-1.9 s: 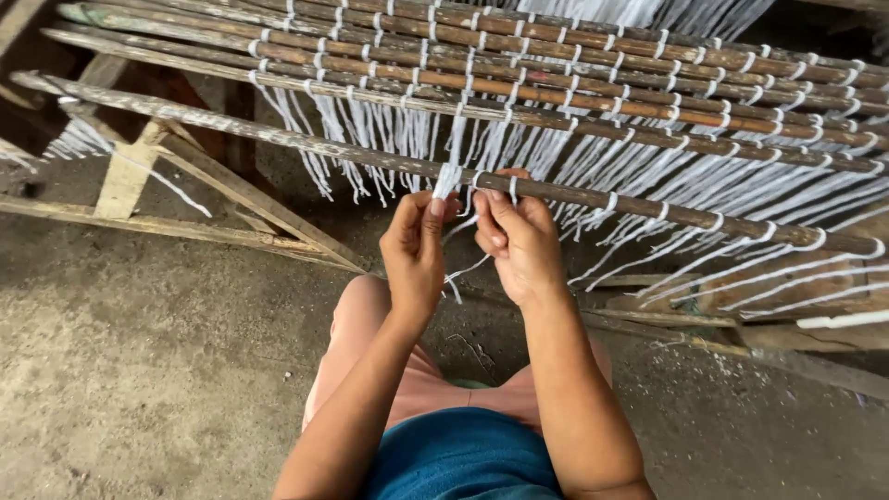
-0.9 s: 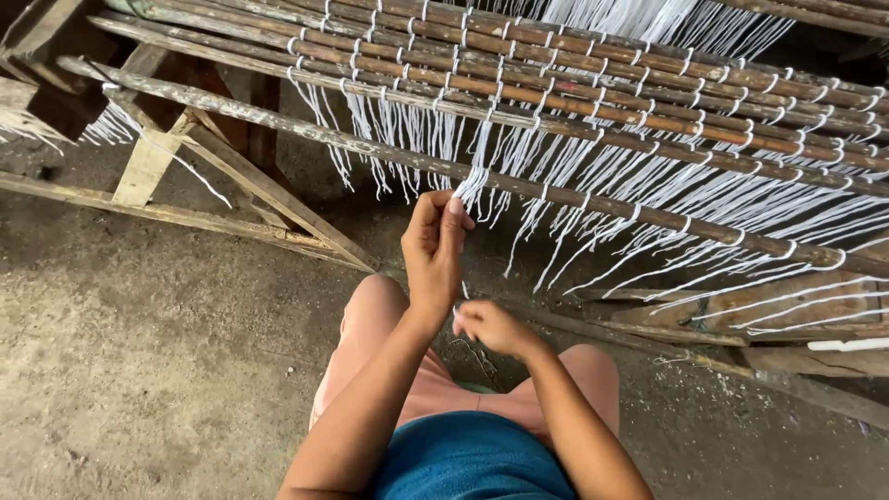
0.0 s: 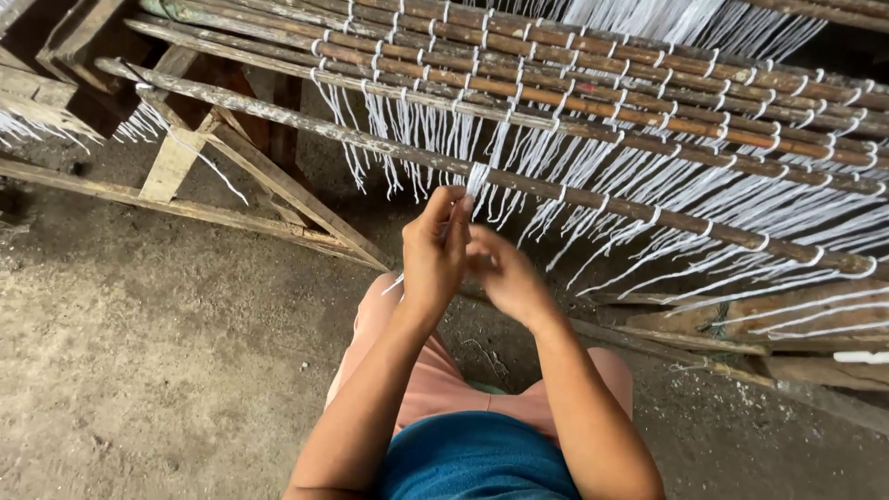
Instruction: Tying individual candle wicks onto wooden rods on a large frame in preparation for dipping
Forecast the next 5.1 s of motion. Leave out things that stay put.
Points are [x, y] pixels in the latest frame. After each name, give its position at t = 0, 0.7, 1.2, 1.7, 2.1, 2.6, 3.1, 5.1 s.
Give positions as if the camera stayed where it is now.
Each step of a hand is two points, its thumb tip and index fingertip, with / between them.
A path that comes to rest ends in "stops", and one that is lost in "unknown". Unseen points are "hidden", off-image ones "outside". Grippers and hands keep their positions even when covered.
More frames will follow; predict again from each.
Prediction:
dark speckled wooden rod: [493, 176] [493, 176] [493, 176] [493, 176] [493, 176] [493, 176] [493, 176] [576, 218]
small bunch of white wicks: [475, 183] [443, 176] [441, 178] [441, 178] [385, 165] [366, 150] [358, 159] hidden
left hand: [468, 203]/[474, 202] [435, 195]/[444, 193] [435, 193]/[444, 194] [433, 191]/[438, 196] [364, 174]/[375, 173] [338, 162]/[348, 163] [350, 177]/[348, 176] unknown
right hand: [461, 261]/[454, 231] [455, 184]/[457, 182] [508, 187]/[464, 187] [440, 268]/[437, 269] [413, 231]/[404, 252] [413, 173]/[406, 177] [419, 249]/[409, 260] outside

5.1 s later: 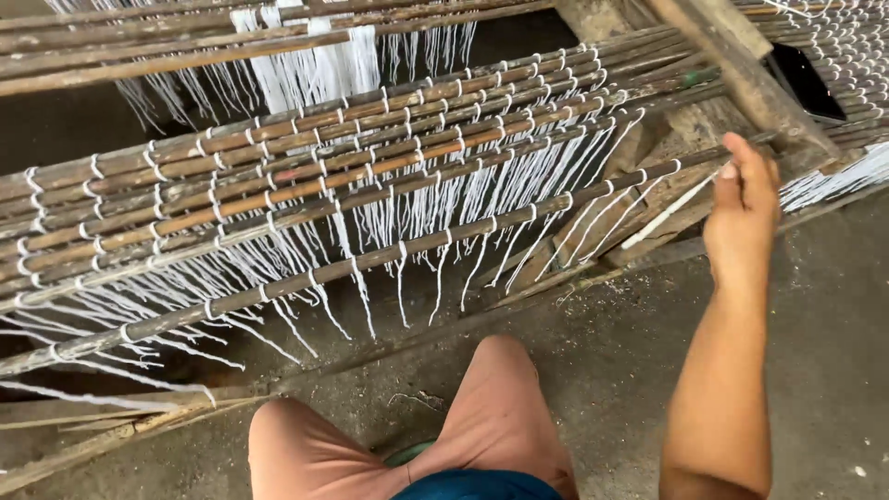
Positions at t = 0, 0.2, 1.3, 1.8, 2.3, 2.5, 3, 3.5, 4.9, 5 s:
dark speckled wooden rod: [382, 256] [349, 218] [249, 209] stops
smooth light brown wooden rod: hidden hidden hidden hidden [327, 197] [337, 198] [332, 238] [333, 255] stops
thick bunch of white wicks: hidden hidden outside [353, 131] [356, 310] [326, 288] [287, 301] [302, 293] [262, 300] [264, 301]
right hand: [731, 169]/[727, 138] [697, 127]/[685, 100] outside unknown

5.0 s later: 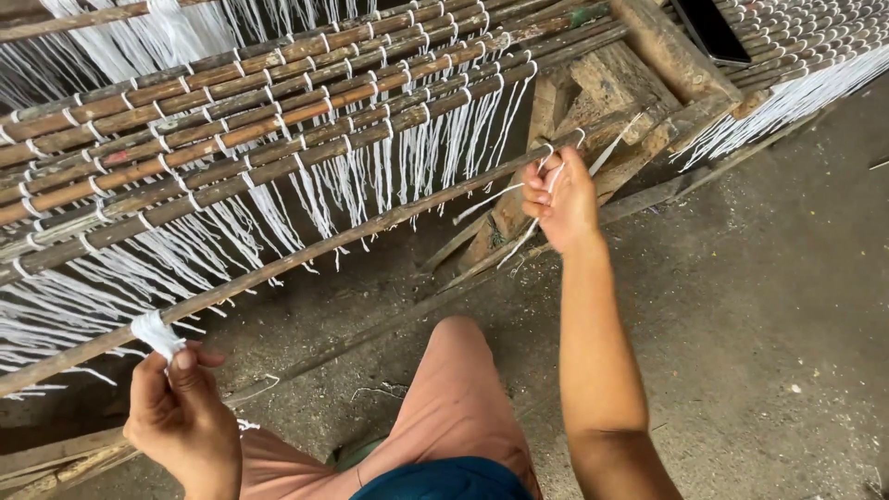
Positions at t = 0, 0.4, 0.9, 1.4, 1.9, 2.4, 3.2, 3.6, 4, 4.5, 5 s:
thick bunch of white wicks: [161, 339] [202, 325] [198, 323] [197, 324] [133, 346] [128, 349] [157, 342] [162, 334] [165, 334] [172, 335] [190, 337]
white wick string: hidden hidden hidden hidden hidden hidden hidden hidden hidden [227, 319] [207, 330]
left hand: [181, 355]/[194, 353] [208, 347]/[230, 336] [200, 348]/[228, 335] [206, 349]/[225, 339] [144, 369]/[174, 369] [148, 365]/[164, 360] [162, 365]/[194, 340] [161, 365]/[188, 348] [166, 370]/[195, 355] [177, 369]/[197, 355] [209, 377]/[229, 367]
right hand: [563, 148]/[548, 172] [375, 318]/[377, 320] [218, 301]/[213, 305] [250, 310]/[242, 300] [324, 254]/[308, 248] [503, 175]/[503, 193] [223, 323]/[203, 320] [222, 296]/[215, 293] [207, 302]/[202, 286] [243, 298]/[222, 296] [193, 342]/[173, 323]

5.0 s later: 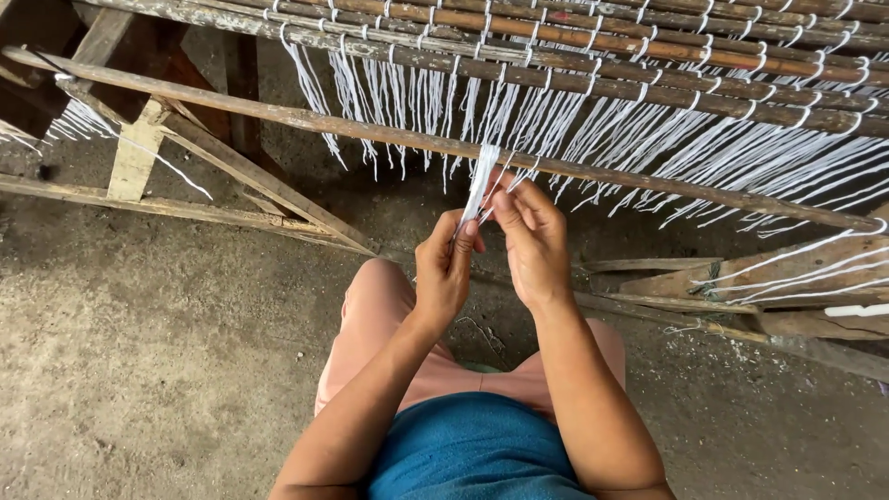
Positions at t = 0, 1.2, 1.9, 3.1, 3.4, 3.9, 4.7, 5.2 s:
white wick string: [508, 190] [532, 212] [527, 206] [525, 206] [514, 200] stops
left hand: [471, 226]/[485, 229] [514, 254]/[512, 247] [497, 245]/[494, 243] [488, 260]/[489, 260] [467, 266]/[458, 270] [464, 275]/[457, 274] [495, 269]/[490, 268] [502, 268]/[497, 263]
right hand: [496, 193]/[488, 169] [500, 273]/[498, 279] [475, 277]/[475, 264] [488, 263]/[487, 257] [482, 247]/[483, 241] [473, 256]/[469, 254] [493, 263]/[492, 277] [494, 263]/[482, 277]

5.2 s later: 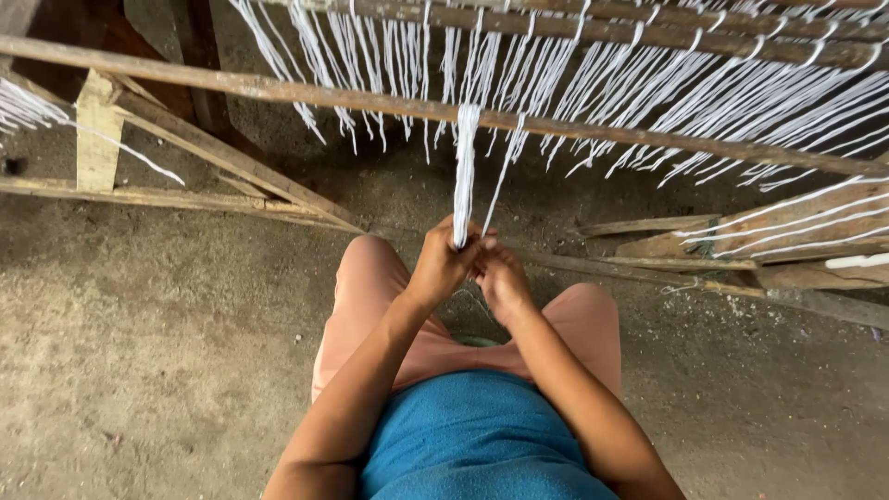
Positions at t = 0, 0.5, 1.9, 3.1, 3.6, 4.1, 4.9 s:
thick bunch of white wicks: [464, 175] [460, 177] [459, 147] [465, 150] [455, 152] stops
white wick string: [503, 175] [498, 186] [670, 258] hidden hidden hidden hidden
white wick string: hidden hidden hidden hidden hidden [490, 158] [512, 157]
left hand: [494, 243]/[489, 238] [490, 247]/[467, 244] [460, 161]/[466, 171] [461, 165]/[468, 161] [456, 173]/[464, 169] stops
right hand: [487, 237]/[475, 252] [508, 179]/[498, 148] [724, 170]/[696, 185] [576, 230]/[562, 239] [498, 144]/[497, 137] [510, 153]/[513, 150] [523, 156]/[513, 158]

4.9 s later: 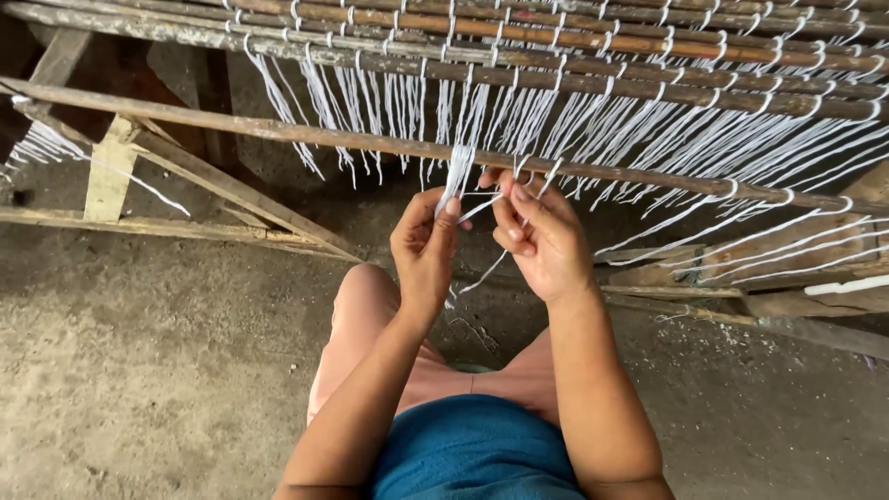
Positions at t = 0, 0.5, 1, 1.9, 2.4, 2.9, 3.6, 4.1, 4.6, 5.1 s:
white wick string: [507, 187] [510, 215] [484, 217] [514, 243] [508, 225] [502, 213] [503, 208] [502, 206] [503, 204] [510, 174]
left hand: [453, 202]/[460, 195] [453, 198]/[461, 197] [451, 198]/[461, 198] [493, 210]/[456, 187] [498, 220]/[498, 218] [486, 263]/[487, 263] [487, 269]/[479, 271] [496, 267]/[488, 274] [498, 275]/[466, 267] [470, 172]/[466, 168]
right hand: [516, 187]/[508, 188] [480, 285]/[470, 283] [462, 291]/[452, 294] [496, 330]/[488, 337] [495, 308]/[485, 304] [484, 278]/[482, 278] [490, 273]/[490, 280] [492, 269]/[490, 283] [532, 261]/[527, 259] [535, 169]/[524, 136]

